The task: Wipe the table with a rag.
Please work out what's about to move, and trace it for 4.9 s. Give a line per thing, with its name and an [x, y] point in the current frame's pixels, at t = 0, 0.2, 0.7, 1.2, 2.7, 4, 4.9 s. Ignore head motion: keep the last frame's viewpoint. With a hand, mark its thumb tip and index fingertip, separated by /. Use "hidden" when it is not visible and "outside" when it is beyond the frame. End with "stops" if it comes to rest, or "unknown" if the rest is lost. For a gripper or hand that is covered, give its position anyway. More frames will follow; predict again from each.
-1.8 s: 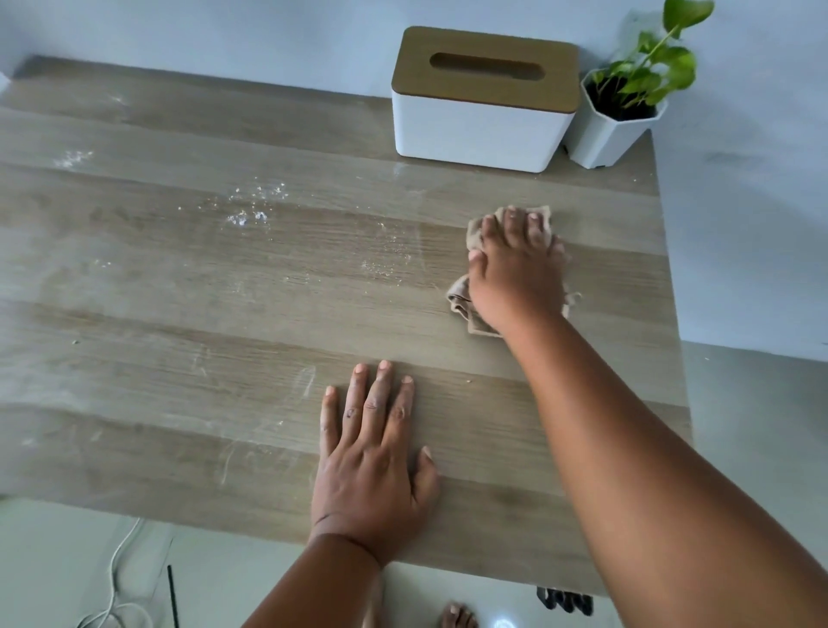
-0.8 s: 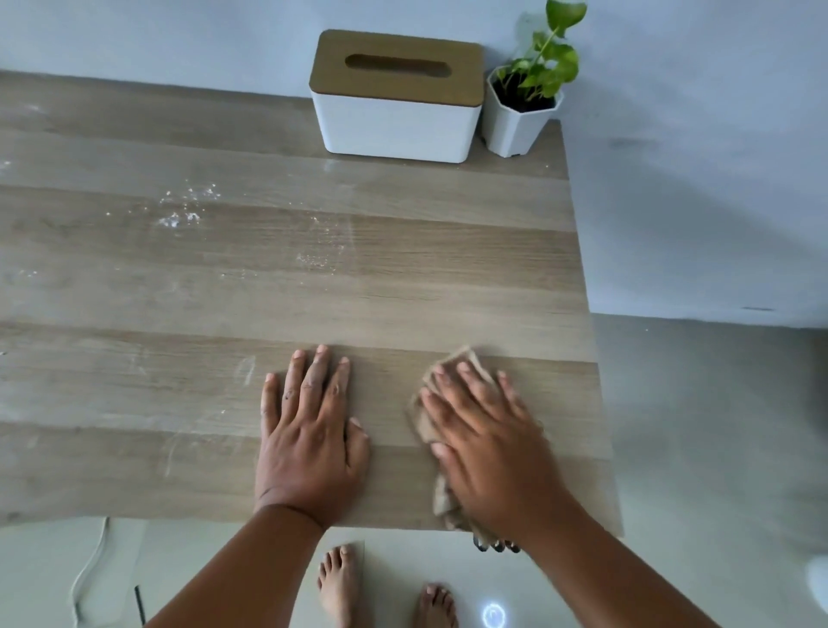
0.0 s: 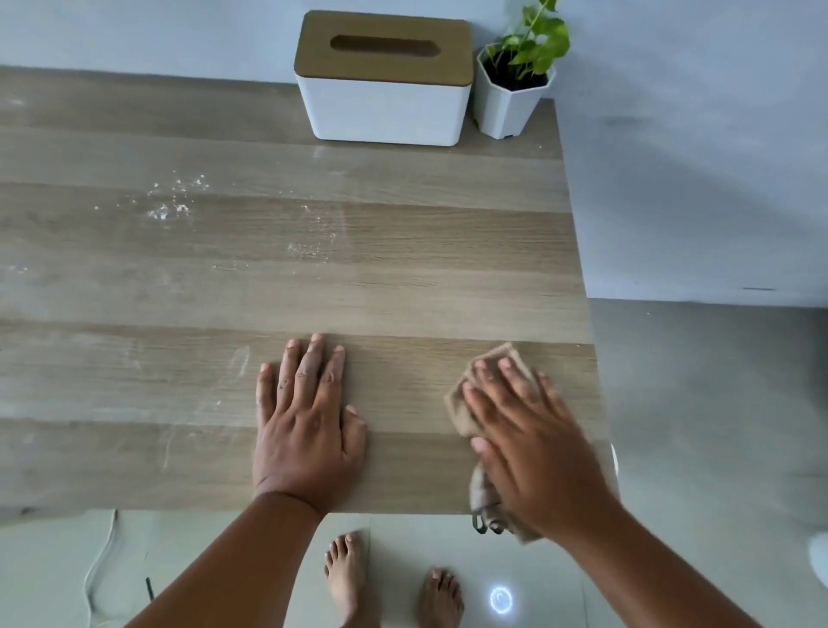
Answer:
beige rag: [502, 438] [527, 362] [531, 438] [429, 342] [412, 359] [188, 355] [306, 258]
left hand: [348, 410]/[334, 351] [346, 411]/[335, 350] [348, 412]/[335, 351] [348, 414]/[335, 351] [452, 370]/[432, 317] [215, 372]/[216, 318] [334, 269]/[338, 221]
right hand: [486, 434]/[473, 384] [509, 347]/[515, 308] [513, 432]/[506, 382] [398, 337]/[410, 294] [482, 371]/[478, 332] [415, 323]/[440, 287] [420, 319]/[444, 281]

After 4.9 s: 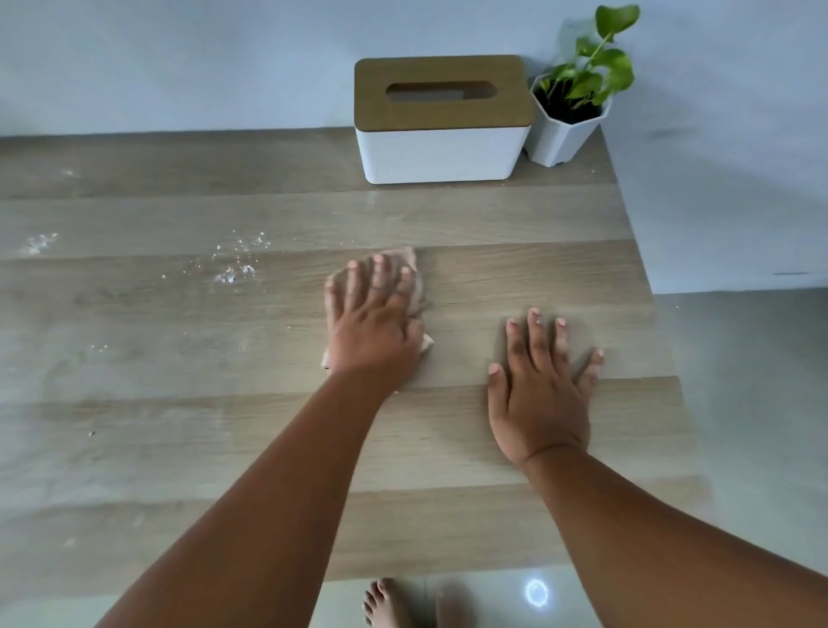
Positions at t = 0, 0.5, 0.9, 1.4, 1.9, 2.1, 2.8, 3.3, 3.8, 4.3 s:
beige rag: [380, 311] [335, 323] [409, 282] [362, 238] [419, 303] [404, 256] [367, 411] [367, 247] [371, 484] [360, 301]
left hand: [412, 322]/[405, 269] [361, 336]/[348, 280] [435, 291]/[446, 252] [391, 232]/[384, 197] [443, 330]/[458, 285] [438, 266]/[429, 219] [388, 447]/[412, 373] [395, 251]/[386, 211] [408, 520]/[403, 432] [395, 307]/[376, 256]

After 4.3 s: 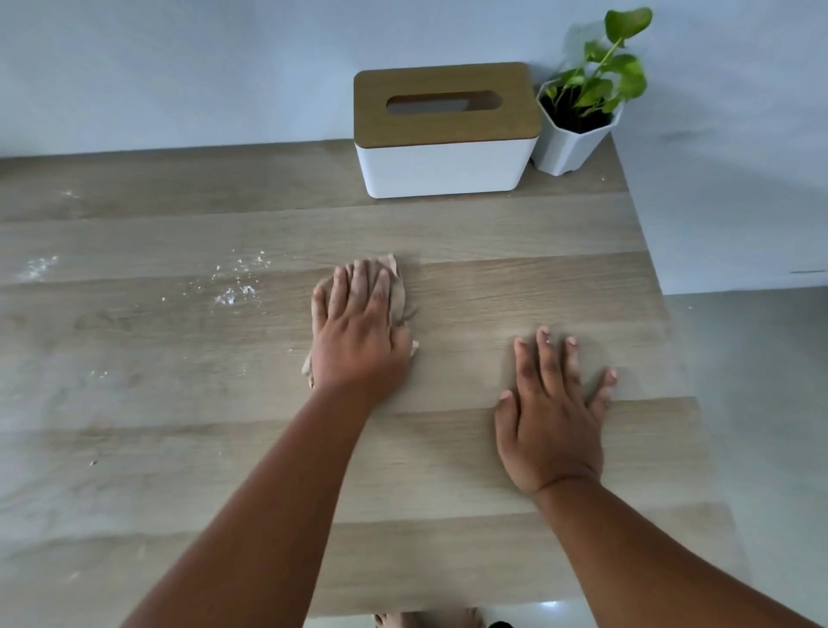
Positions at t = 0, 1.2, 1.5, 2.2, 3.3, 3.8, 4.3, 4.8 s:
beige rag: [362, 321] [348, 472] [289, 538] [222, 450] [202, 431] [232, 413] [182, 320] [159, 369]
left hand: [398, 328]/[379, 274] [402, 489]/[376, 426] [341, 549]/[323, 492] [274, 448]/[248, 388] [236, 445]/[236, 383] [261, 424]/[270, 365] [205, 315]/[191, 270] [189, 374]/[185, 321]
right hand: [511, 395]/[526, 342] [463, 428]/[463, 398] [401, 435]/[411, 396] [379, 428]/[407, 378] stops

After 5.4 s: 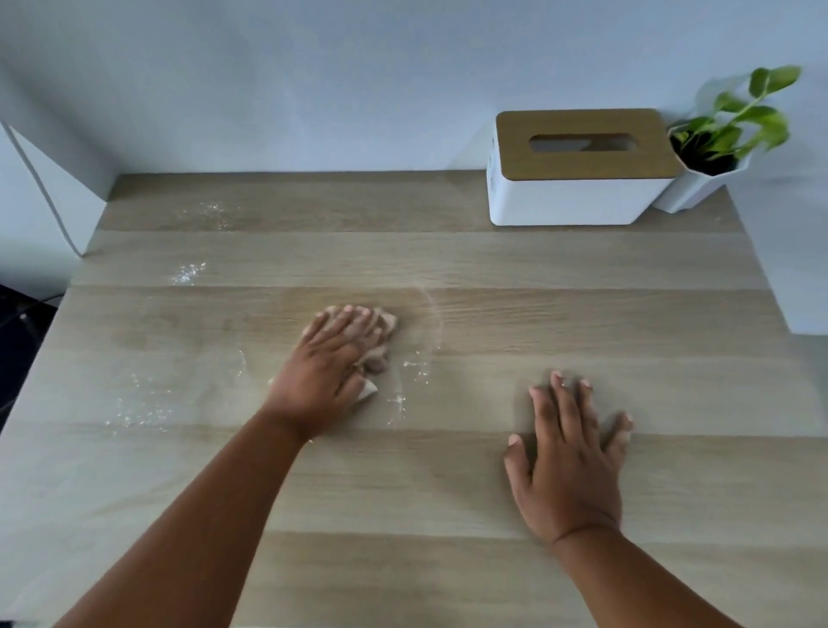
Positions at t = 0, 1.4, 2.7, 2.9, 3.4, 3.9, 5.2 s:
beige rag: [339, 360] [423, 370] [371, 324] [420, 397] [315, 379] [357, 265] [322, 555]
left hand: [358, 374]/[378, 325] [456, 394]/[449, 340] [401, 334]/[392, 290] [457, 424]/[457, 358] [346, 382]/[331, 333] [385, 264]/[378, 231] [363, 557]/[355, 490]
right hand: [517, 443]/[537, 393] [518, 443]/[541, 393] [521, 438]/[539, 390] [521, 440]/[538, 392] [521, 440]/[538, 391] [519, 439]/[538, 391] [433, 489]/[428, 454]

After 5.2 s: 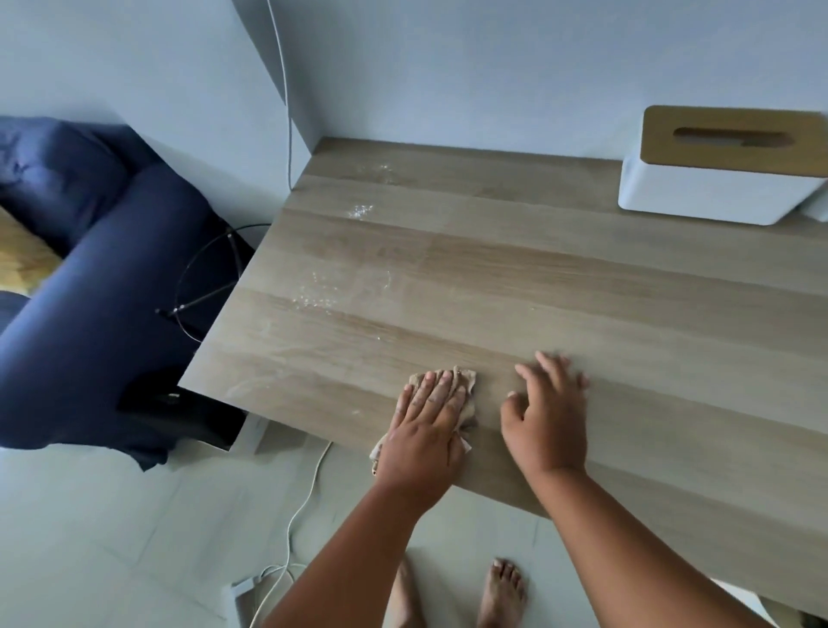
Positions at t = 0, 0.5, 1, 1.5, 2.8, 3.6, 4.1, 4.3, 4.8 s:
beige rag: [427, 420] [318, 398] [238, 340] [313, 352] [366, 387] [357, 378] [230, 331] [256, 297] [258, 337]
left hand: [456, 431]/[460, 382] [340, 407]/[343, 366] [262, 338]/[252, 303] [340, 345]/[313, 308] [380, 415]/[408, 373] [373, 406]/[398, 366] [248, 327]/[249, 293] [273, 299]/[273, 265] [275, 347]/[282, 309]
right hand: [522, 400]/[522, 376] [457, 382]/[488, 353] [453, 382]/[492, 354] [452, 380]/[492, 354] [458, 377]/[490, 350] [459, 377]/[484, 350] [454, 347]/[484, 321] stops

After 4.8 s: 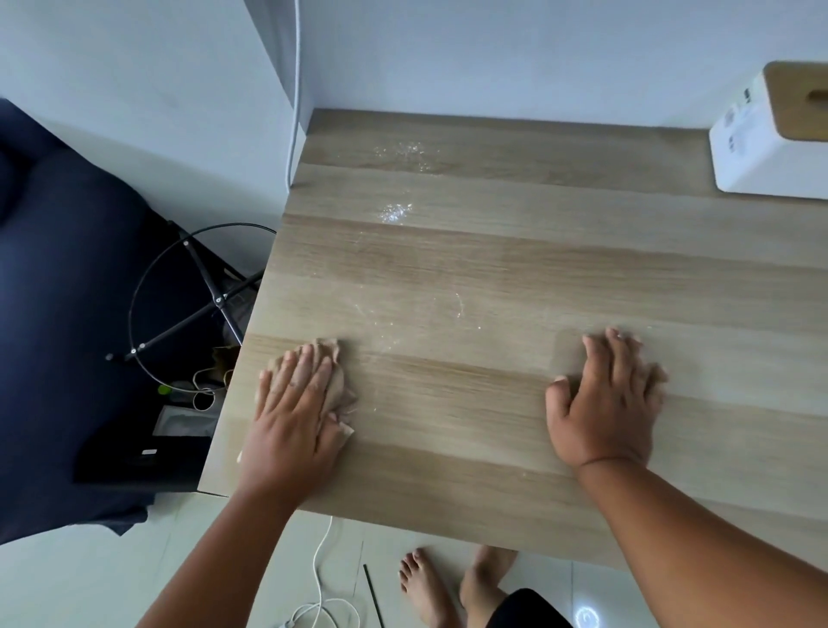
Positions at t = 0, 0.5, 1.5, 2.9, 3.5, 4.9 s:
beige rag: [303, 407] [387, 355] [417, 374] [446, 323] [285, 442] [333, 280]
left hand: [332, 418]/[323, 361] [427, 371]/[415, 311] [446, 401]/[449, 336] [485, 335]/[471, 276] [321, 456]/[307, 391] [361, 276]/[331, 238]
right hand: [566, 387]/[594, 346] [567, 385]/[595, 345] [559, 376]/[594, 338] [559, 376]/[594, 339] [558, 375]/[593, 339] [546, 270]/[569, 237]

